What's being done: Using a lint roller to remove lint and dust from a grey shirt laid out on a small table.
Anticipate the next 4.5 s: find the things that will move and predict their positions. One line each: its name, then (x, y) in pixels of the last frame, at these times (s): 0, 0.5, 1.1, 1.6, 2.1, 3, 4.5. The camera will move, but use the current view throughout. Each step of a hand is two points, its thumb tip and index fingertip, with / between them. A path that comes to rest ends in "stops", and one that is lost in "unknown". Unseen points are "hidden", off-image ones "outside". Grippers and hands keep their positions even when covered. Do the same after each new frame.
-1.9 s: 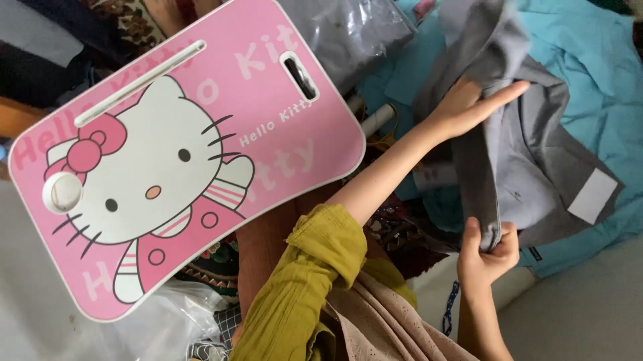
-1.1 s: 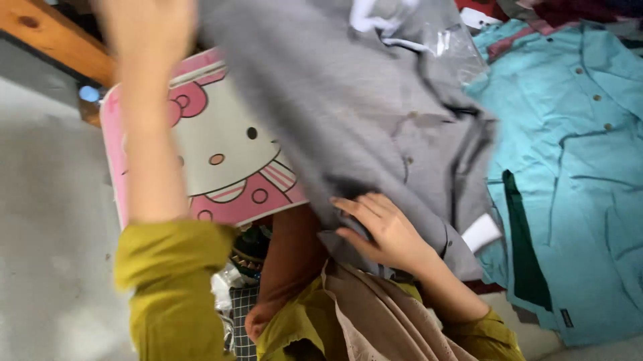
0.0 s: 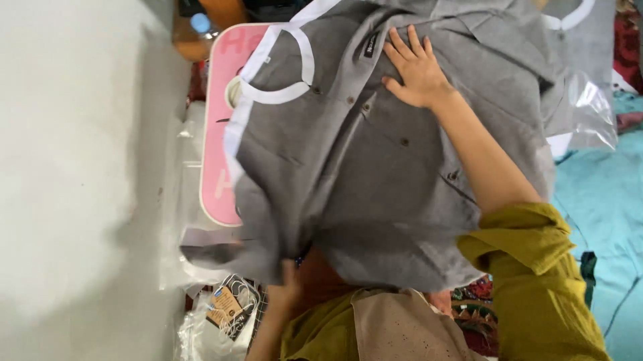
grey shirt with white collar: (382, 145) (391, 154) (386, 140) (353, 124) (358, 126) (352, 131) (352, 131)
yellow-handled lint roller: hidden hidden hidden hidden hidden (528, 218) (515, 101)
left hand: (288, 262)/(269, 270) (299, 244)/(312, 237) (222, 106)/(217, 82) (163, 141)/(130, 125) (291, 200)/(280, 177) (296, 192)/(292, 172) (282, 194)/(261, 170)
right hand: (384, 83)/(384, 45) (426, 119)/(441, 83) (439, 112)/(466, 76) (417, 52)/(434, 16) (508, 170)/(538, 144) (498, 244)/(534, 236) (506, 144)/(525, 115)

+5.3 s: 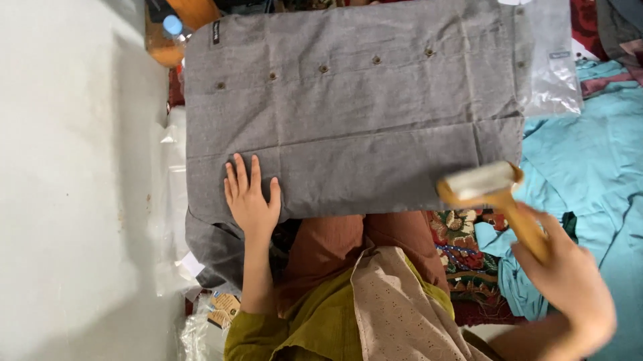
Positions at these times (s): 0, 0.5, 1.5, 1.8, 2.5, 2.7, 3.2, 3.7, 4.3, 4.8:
yellow-handled lint roller: (486, 194) (434, 34) (357, 22) (423, 145) (297, 113) (354, 129) (457, 161) (337, 172) (424, 154) (393, 144)
right hand: (521, 245)/(523, 207) (437, 88)/(448, 51) (374, 73)/(373, 40) (454, 204)/(454, 164) (334, 126)/(332, 119) (396, 140)/(385, 136) (509, 175)/(511, 183) (380, 171)/(391, 178) (466, 169)/(483, 189) (431, 161)/(446, 176)

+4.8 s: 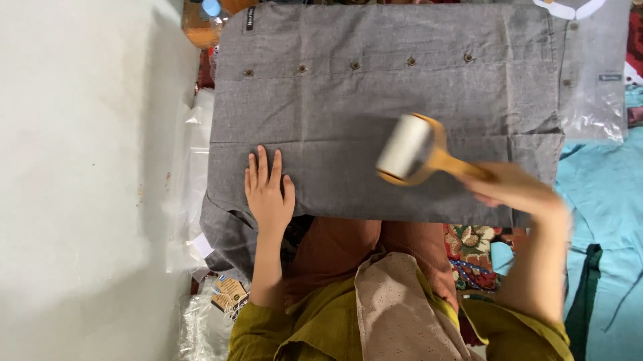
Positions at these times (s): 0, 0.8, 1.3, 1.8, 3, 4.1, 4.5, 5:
grey shirt with white collar: (370, 112) (373, 111) (411, 104) (397, 109) (386, 114) stops
yellow-handled lint roller: (420, 152) (551, 86) (640, 69) (579, 115) hidden (429, 149) (262, 169) (538, 210)
left hand: (285, 175)/(278, 152) (307, 172)/(286, 144) (388, 177)/(379, 143) (281, 176)/(268, 154) (241, 181)/(244, 162) (233, 187)/(224, 168) (208, 186)/(211, 170) (232, 169)/(234, 163)
right hand: (459, 175)/(472, 192) (555, 133)/(571, 141) outside (618, 117)/(632, 155) unknown

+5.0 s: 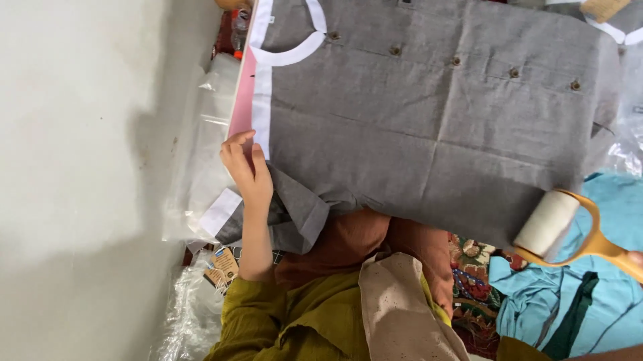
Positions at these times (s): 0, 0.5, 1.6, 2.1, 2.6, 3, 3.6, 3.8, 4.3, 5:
grey shirt with white collar: (417, 110) (417, 110) (417, 110) (417, 110) (415, 118) (416, 129) stops
yellow-handled lint roller: (566, 233) (314, 94) (406, 54) (469, 101) (468, 124) (459, 180) (459, 137) (353, 85) (397, 77) (285, 16)
left hand: (254, 143)/(257, 137) (294, 157)/(279, 150) (312, 154)/(312, 140) (354, 137)/(338, 111) (380, 138)/(366, 100) (367, 191)/(352, 150) (364, 225)/(346, 189) (367, 224)/(346, 189) (348, 184)/(333, 181) (401, 157)/(397, 154)
right hand: (509, 177)/(526, 206) (346, 91)/(366, 109) (444, 57)/(458, 91) (515, 115)/(509, 125) (488, 162)/(506, 134) (481, 220)/(498, 200) (505, 154)/(511, 177) (387, 81)/(401, 96) (443, 71)/(461, 98) (319, 19)/(336, 43)

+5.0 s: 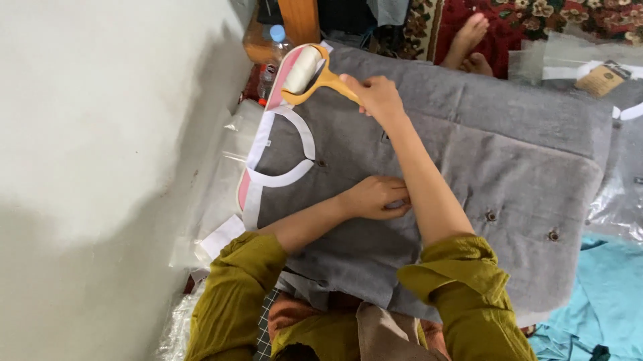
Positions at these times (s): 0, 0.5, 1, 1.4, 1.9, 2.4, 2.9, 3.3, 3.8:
grey shirt with white collar: (422, 180) (422, 180) (419, 187) (412, 194) (406, 191) (400, 186) (405, 181) (394, 187) (398, 185)
yellow-handled lint roller: (312, 75) (504, 133) (437, 109) (420, 116) (522, 150) (444, 112) (536, 176) (428, 145) (580, 227)
left hand: (411, 206)/(407, 204) (415, 197)/(425, 172) (409, 221)/(420, 183) (393, 244)/(403, 203) (392, 142)/(384, 108) (350, 126)/(341, 96) (314, 123)/(304, 88) (289, 122)/(276, 84) (289, 125)/(275, 87)
right hand: (342, 79)/(356, 99) (549, 138)/(555, 173) (477, 115)/(485, 146) (463, 119)/(477, 149) (573, 159)/(583, 187) (483, 116)/(497, 150) (591, 185)/(599, 216) (473, 150)/(495, 183) (631, 230)/(630, 271)

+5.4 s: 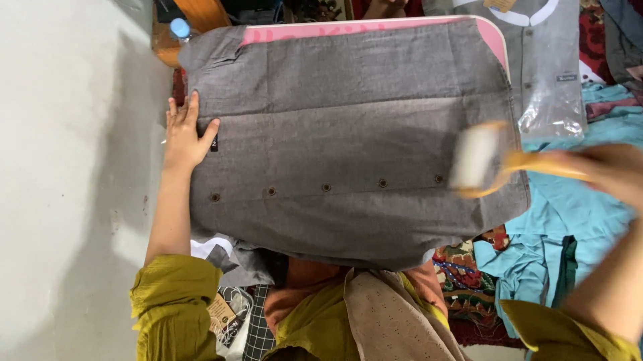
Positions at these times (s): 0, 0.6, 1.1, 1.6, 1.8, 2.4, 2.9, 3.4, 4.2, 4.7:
yellow-handled lint roller: (491, 160) (297, 161) (490, 130) (326, 94) (331, 95) (342, 118) (420, 90) (421, 94) (424, 58) (492, 118)
left hand: (219, 123)/(195, 92) (216, 123)/(192, 93) (214, 121)/(191, 93) (302, 64)/(285, 45) (310, 68)/(296, 55) (311, 76)/(296, 55) stops
right hand: (515, 155)/(563, 184) (330, 142)/(352, 148) (541, 123)/(561, 157) (363, 75)/(380, 83) (377, 86)/(387, 80) (351, 132)/(345, 122) (421, 105)/(448, 88) (422, 111)/(444, 94) (429, 77)/(449, 54) (489, 129)/(515, 118)

